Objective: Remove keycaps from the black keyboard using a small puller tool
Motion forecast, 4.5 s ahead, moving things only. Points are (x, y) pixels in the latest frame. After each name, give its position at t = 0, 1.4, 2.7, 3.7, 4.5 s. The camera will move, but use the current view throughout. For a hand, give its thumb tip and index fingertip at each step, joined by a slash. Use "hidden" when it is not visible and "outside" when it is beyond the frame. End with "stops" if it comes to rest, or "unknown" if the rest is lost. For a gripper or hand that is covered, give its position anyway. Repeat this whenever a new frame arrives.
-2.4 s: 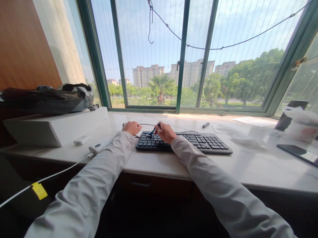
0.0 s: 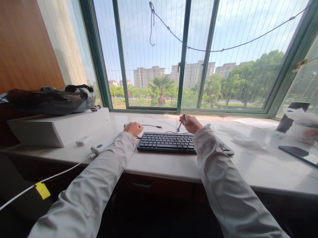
small blue brush and keycap puller tool: (181, 123) (178, 125) (184, 128) hidden (153, 126)
right hand: (180, 116)/(180, 122) (175, 124)/(175, 128) (180, 127)/(181, 131) unknown

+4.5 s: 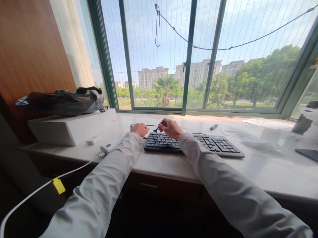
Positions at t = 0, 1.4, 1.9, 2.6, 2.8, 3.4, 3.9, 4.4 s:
small blue brush and keycap puller tool: (160, 126) (189, 128) (201, 127) (179, 124) (173, 125) (170, 129) stops
right hand: (159, 125)/(160, 127) (188, 126)/(189, 128) (199, 124)/(199, 125) (179, 121)/(179, 123) (173, 124)/(173, 125) (170, 127)/(169, 128) stops

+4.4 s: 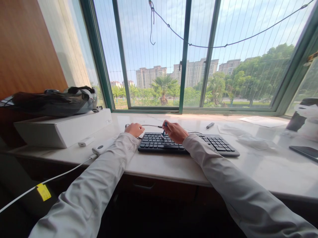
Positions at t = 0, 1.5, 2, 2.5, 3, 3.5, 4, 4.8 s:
small blue brush and keycap puller tool: (164, 130) (167, 132) (164, 126) (150, 128) (149, 130) (150, 131) (150, 134) (150, 137)
right hand: (164, 127)/(163, 130) (166, 126)/(165, 131) (163, 124)/(164, 127) (150, 126)/(151, 126) (149, 127)/(149, 129) (150, 129)/(150, 131) (149, 132)/(151, 134) (148, 135)/(151, 138)

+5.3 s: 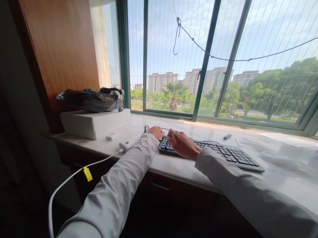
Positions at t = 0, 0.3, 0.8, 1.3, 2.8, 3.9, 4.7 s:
small blue brush and keycap puller tool: (169, 139) (170, 139) (168, 135) (174, 139) (173, 143) (182, 140) (183, 136)
right hand: (169, 138)/(169, 139) (169, 140)/(170, 142) (168, 135)/(167, 137) (175, 137)/(175, 139) (173, 142)/(173, 144) (182, 137)/(182, 139) (183, 131)/(185, 136)

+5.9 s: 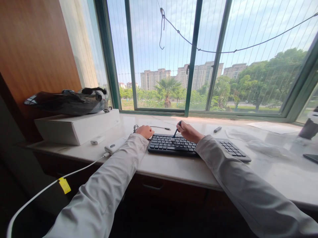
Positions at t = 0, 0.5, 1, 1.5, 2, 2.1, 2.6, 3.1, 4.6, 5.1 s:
small blue brush and keycap puller tool: (176, 130) (178, 130) (174, 129) (177, 128) (179, 127) (182, 127) (186, 128) (195, 125) (201, 130) (205, 131)
right hand: (177, 126)/(179, 129) (179, 125)/(180, 128) (176, 125)/(175, 128) (178, 125)/(178, 127) (179, 124)/(180, 126) (181, 124)/(181, 126) (187, 124)/(185, 126) (194, 120)/(194, 121) (199, 127)/(200, 131) unknown

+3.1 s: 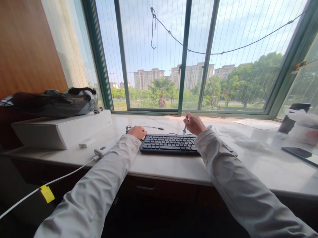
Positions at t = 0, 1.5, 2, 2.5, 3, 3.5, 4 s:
small blue brush and keycap puller tool: (186, 124) (192, 129) (196, 129) (199, 129) (196, 128) (202, 129) (203, 130)
right hand: (185, 119)/(185, 120) (191, 126)/(191, 130) unknown

